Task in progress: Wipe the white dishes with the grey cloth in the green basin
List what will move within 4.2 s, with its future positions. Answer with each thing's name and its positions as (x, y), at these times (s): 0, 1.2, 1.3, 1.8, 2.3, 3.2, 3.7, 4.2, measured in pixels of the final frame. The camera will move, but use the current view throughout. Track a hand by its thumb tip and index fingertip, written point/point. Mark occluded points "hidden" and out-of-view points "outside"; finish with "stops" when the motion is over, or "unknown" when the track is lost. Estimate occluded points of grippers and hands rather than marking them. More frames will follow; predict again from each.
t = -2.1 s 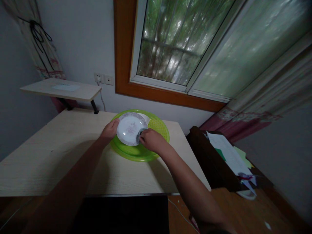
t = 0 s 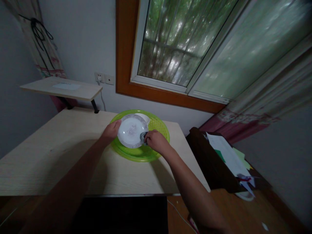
white patterned plate: (133, 131) (143, 129) (142, 128) (136, 127) (135, 128) (137, 128) (136, 132) (137, 133)
grey cloth: (144, 137) (152, 136) (151, 136) (149, 132) (148, 126) (151, 126) (142, 122) (146, 125)
left hand: (121, 120)/(124, 122) (126, 120)/(128, 119) (126, 120)/(128, 119) (137, 122)/(133, 123) (132, 126)/(129, 126) (130, 125)/(132, 121) (131, 128)/(134, 123) (131, 129)/(134, 125)
right hand: (149, 138)/(144, 141) (155, 126)/(153, 127) (155, 126)/(153, 127) (145, 133)/(143, 126) (136, 141)/(139, 128) (152, 124)/(153, 118) (137, 129)/(137, 118) (146, 124)/(143, 117)

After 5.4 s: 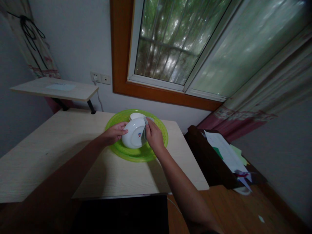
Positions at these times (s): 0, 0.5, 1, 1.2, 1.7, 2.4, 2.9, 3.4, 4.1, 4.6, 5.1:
grey cloth: (145, 130) (141, 122) (152, 134) (152, 134) (150, 132) (146, 133) (141, 126) (145, 132) stops
left hand: (129, 132)/(131, 127) (129, 131)/(132, 126) (126, 128)/(128, 122) (126, 128)/(129, 122) (134, 133)/(133, 123) (134, 139)/(131, 131) (134, 136)/(131, 129) (134, 136)/(130, 129) (131, 134)/(128, 127) (130, 132)/(126, 125) (134, 134)/(130, 127)
right hand: (147, 125)/(145, 119) (139, 127)/(135, 119) (154, 127)/(152, 123) (151, 127)/(152, 123) (148, 127)/(148, 122) (146, 129)/(143, 123) (135, 134)/(134, 123) (145, 128)/(146, 120) (146, 129)/(147, 119) (147, 128)/(150, 120) (144, 130)/(144, 120)

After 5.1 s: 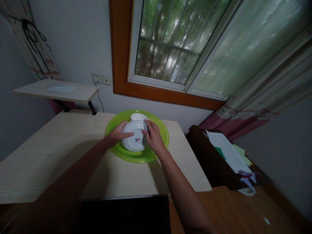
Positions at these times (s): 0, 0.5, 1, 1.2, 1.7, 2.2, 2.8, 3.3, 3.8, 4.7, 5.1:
white patterned plate: (135, 135) (135, 135) (135, 134) (135, 134) (135, 134) (134, 129) (135, 134) stops
grey cloth: (146, 133) (140, 122) (146, 135) (146, 136) (138, 120) (143, 131) (147, 132) (144, 128) (141, 121) (148, 133) (143, 127)
left hand: (134, 134)/(130, 127) (133, 136)/(130, 130) (133, 135)/(128, 128) (133, 134)/(129, 128) (132, 133)/(129, 127) (130, 127)/(126, 122) (133, 132)/(129, 124) (133, 135)/(130, 128) (133, 136)/(130, 128) (133, 133)/(130, 125) (132, 134)/(128, 125)
right hand: (144, 130)/(144, 120) (131, 133)/(131, 123) (150, 127)/(147, 122) (150, 127)/(148, 122) (130, 133)/(126, 122) (144, 130)/(148, 120) (147, 130)/(148, 121) (144, 130)/(144, 118) (133, 131)/(132, 120) (148, 129)/(149, 121) (143, 127)/(143, 117)

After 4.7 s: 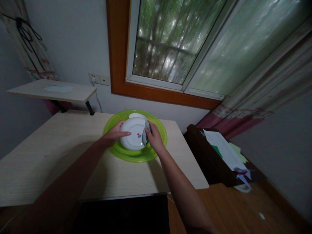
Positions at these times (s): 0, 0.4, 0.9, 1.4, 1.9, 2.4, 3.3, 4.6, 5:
grey cloth: (146, 133) (141, 127) (140, 120) (145, 134) (142, 130) (137, 122) hidden (143, 130) (146, 133)
left hand: (131, 133)/(128, 125) (130, 134)/(126, 125) (130, 135)/(126, 125) (129, 131)/(123, 122) (129, 132)/(125, 123) (129, 132)/(125, 123) (128, 128)/(124, 121) (126, 127)/(124, 123) (128, 129)/(125, 122)
right hand: (146, 129)/(147, 121) (141, 127)/(141, 117) (133, 128)/(132, 117) (148, 128)/(147, 122) (144, 122)/(144, 115) (131, 126)/(130, 116) unknown

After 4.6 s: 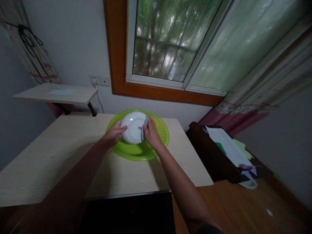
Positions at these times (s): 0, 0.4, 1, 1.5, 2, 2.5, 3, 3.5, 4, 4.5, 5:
grey cloth: (144, 129) (148, 132) (143, 126) (141, 122) (146, 129) (135, 123) (144, 128) (145, 128) (136, 121) (145, 129) (139, 123)
right hand: (144, 126)/(146, 115) (148, 127)/(149, 120) (142, 128)/(140, 117) (141, 127)/(137, 116) (147, 123)/(146, 117) (133, 127)/(128, 119) (146, 123)/(145, 115) (148, 123)/(147, 115) (134, 129)/(127, 120) (148, 126)/(146, 117) (137, 136)/(127, 126)

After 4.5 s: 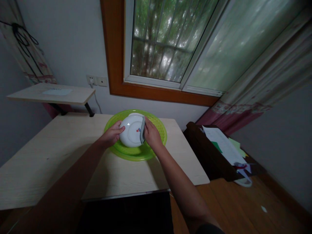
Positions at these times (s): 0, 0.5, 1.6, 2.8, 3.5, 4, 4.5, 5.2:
white patterned plate: (133, 131) (131, 130) (129, 126) stops
grey cloth: (142, 129) (136, 123) (140, 127) (138, 128) (133, 132) (137, 131) (130, 133) (136, 130)
left hand: (126, 127)/(126, 125) (125, 126)/(126, 123) (120, 122)/(122, 118) stops
right hand: (146, 126)/(144, 117) (134, 136)/(125, 126) (139, 138)/(136, 131) (137, 138)/(133, 133) (134, 133)/(133, 121) (137, 142)/(133, 136) (131, 134)/(129, 122) (134, 143)/(129, 135)

